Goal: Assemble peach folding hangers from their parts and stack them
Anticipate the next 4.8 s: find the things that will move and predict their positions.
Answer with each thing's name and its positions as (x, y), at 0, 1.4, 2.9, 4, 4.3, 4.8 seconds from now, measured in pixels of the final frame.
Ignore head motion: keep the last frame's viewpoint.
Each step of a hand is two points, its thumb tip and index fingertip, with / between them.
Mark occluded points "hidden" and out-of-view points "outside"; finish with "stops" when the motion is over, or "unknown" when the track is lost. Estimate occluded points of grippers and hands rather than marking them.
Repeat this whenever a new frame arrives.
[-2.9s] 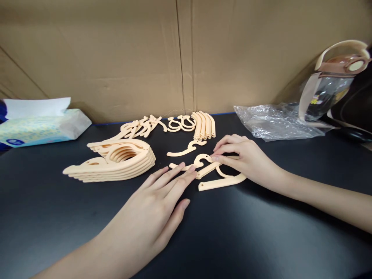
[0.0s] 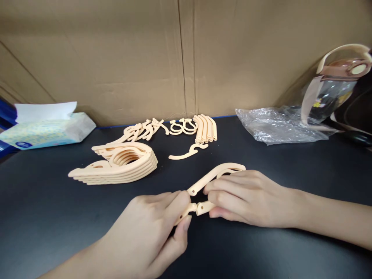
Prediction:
peach folding hanger body with hook: (216, 175) (216, 175) (214, 179) (219, 193) (212, 189) (225, 185)
peach hanger arm extension: (184, 215) (191, 217) hidden hidden hidden hidden
left hand: (182, 214)/(179, 233) (200, 222)/(188, 234) (192, 221)/(183, 238) (193, 219)/(182, 234) (197, 221)/(183, 237) (194, 218)/(182, 236)
right hand: (209, 210)/(214, 204) (211, 215)/(220, 210) (207, 217)/(219, 214) (216, 195)/(222, 195) (212, 193)/(212, 188) (215, 168)/(210, 171)

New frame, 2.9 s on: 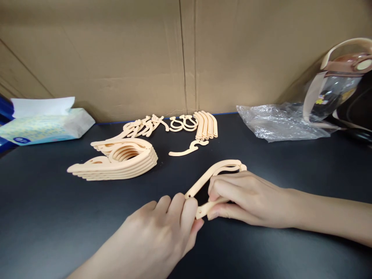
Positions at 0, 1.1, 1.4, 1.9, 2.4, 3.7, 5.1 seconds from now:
peach folding hanger body with hook: (214, 175) (220, 189) (213, 185) (225, 181) (234, 180) (232, 180) (226, 182)
left hand: (192, 217)/(182, 233) (193, 215)/(182, 230) (197, 217)/(183, 232) (194, 213)/(182, 231) (191, 215)/(184, 230) (188, 210)/(201, 212) (191, 212)/(206, 212)
right hand: (207, 213)/(219, 210) (216, 191)/(223, 192) (213, 189)/(212, 185) (215, 165)/(210, 168) (217, 153)/(215, 163) (215, 155)/(208, 157) (213, 163)/(206, 164)

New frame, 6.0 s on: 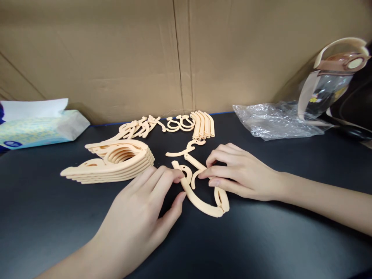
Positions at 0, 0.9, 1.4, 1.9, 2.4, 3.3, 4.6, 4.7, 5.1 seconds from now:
peach folding hanger body with hook: (205, 191) (204, 195) (195, 206) (190, 219) (181, 205) (179, 199) (176, 192) (176, 191) (175, 189)
peach hanger arm extension: (187, 175) (187, 176) (188, 179) (194, 193) (191, 185) (194, 180) hidden hidden hidden
peach hanger arm extension: (187, 150) (187, 150) (192, 158) (196, 167) (203, 167) (204, 166) (216, 186) (216, 189) (218, 190)
left hand: (180, 191)/(186, 183) (190, 211)/(196, 190) (192, 212)/(190, 203) (171, 200)/(193, 209) (170, 190)/(187, 194) (189, 215)/(195, 222) (193, 214)/(190, 211) (193, 210)/(188, 211) (191, 209)/(187, 213)
right hand: (209, 183)/(199, 178) (208, 181)/(197, 163) (209, 162)/(200, 153) (218, 169)/(206, 176) (225, 192)/(217, 203) (215, 175)/(211, 176) (214, 189)/(214, 188) (214, 191)/(214, 191) (211, 201)/(215, 202)

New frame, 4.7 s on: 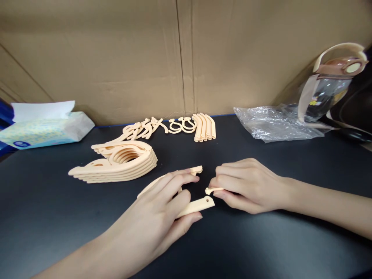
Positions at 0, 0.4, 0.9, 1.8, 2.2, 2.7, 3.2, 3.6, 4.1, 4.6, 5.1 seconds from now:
peach hanger arm extension: (217, 189) (219, 190) (219, 192) (217, 192) (217, 195) (217, 197) (218, 200) (218, 202) (219, 203) stops
left hand: (195, 209)/(190, 210) (193, 207)/(190, 212) (193, 207)/(193, 210) (193, 205)/(194, 207) (193, 206)/(196, 206) (195, 208)/(199, 205) (195, 209)/(197, 209) (197, 211)/(196, 214) (196, 211)/(196, 213) (196, 210)/(196, 213) (198, 210)/(201, 209)
right hand: (216, 191)/(215, 192) (213, 200)/(217, 202) (211, 201)/(221, 205) (208, 198)/(220, 201) (210, 200)/(220, 200) (209, 202)/(222, 198) (212, 202)/(225, 199) stops

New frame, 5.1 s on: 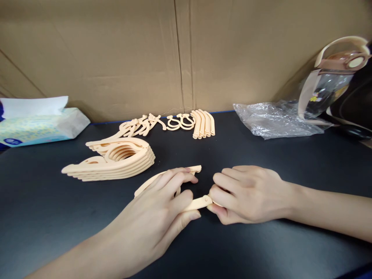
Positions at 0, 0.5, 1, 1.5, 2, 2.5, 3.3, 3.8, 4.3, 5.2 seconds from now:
peach folding hanger body with hook: (178, 191) (180, 189) (179, 190) (179, 189) (180, 189) (177, 193) (177, 191) (182, 185) (189, 186) (192, 189)
peach hanger arm extension: hidden (181, 167) (181, 163) (180, 157) (178, 155) (176, 153) (174, 150) (179, 153) (186, 161) (186, 165)
peach hanger arm extension: (217, 203) (222, 197) (210, 160) (203, 180) (205, 179) (208, 171) (199, 197) (201, 199) (202, 179) (202, 173)
left hand: (196, 208)/(199, 207) (183, 192)/(187, 198) (185, 196)/(192, 172) (187, 203)/(185, 158) (186, 193)/(186, 162) (184, 194)/(189, 176) (192, 205)/(190, 166) (191, 205)/(187, 160) (191, 204)/(185, 157) (178, 188)/(185, 162)
right hand: (212, 199)/(223, 198) (215, 195)/(225, 196) (223, 188)/(216, 189) (224, 185)/(213, 191) (213, 224)/(207, 187) (211, 218)/(213, 184) (215, 209)/(213, 206) (211, 199)/(206, 191) (207, 182)/(204, 169) (208, 181)/(203, 168)

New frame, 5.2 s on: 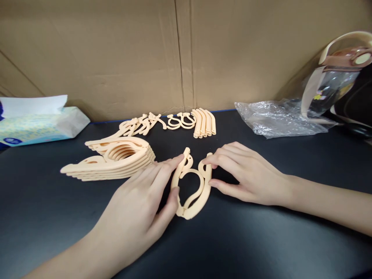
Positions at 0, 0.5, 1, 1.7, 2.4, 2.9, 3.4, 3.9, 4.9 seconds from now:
peach folding hanger body with hook: (193, 189) (209, 192) (207, 198) (202, 184) (199, 187) (195, 197) (196, 189) (201, 192) (130, 146)
peach hanger arm extension: (187, 164) (190, 177) (192, 203) (187, 190) (181, 195) (179, 203) (178, 196) (184, 200) (98, 164)
peach hanger arm extension: (203, 173) (208, 171) (191, 183) (184, 170) (183, 174) (181, 178) hidden hidden (111, 135)
left hand: (179, 188)/(185, 161) (180, 184)/(184, 169) (197, 217)/(193, 165) (192, 201)/(186, 160) (193, 200)/(192, 161) (186, 204)/(196, 155) (184, 197)/(202, 159) (189, 201)/(206, 160) (131, 170)/(127, 107)
right hand: (210, 181)/(204, 168) (209, 184)/(203, 161) (217, 227)/(196, 183) (210, 165)/(223, 175) (211, 173)/(215, 181) (220, 144)/(213, 164) (218, 188)/(222, 184) (217, 194)/(226, 186) (217, 159)/(212, 172)

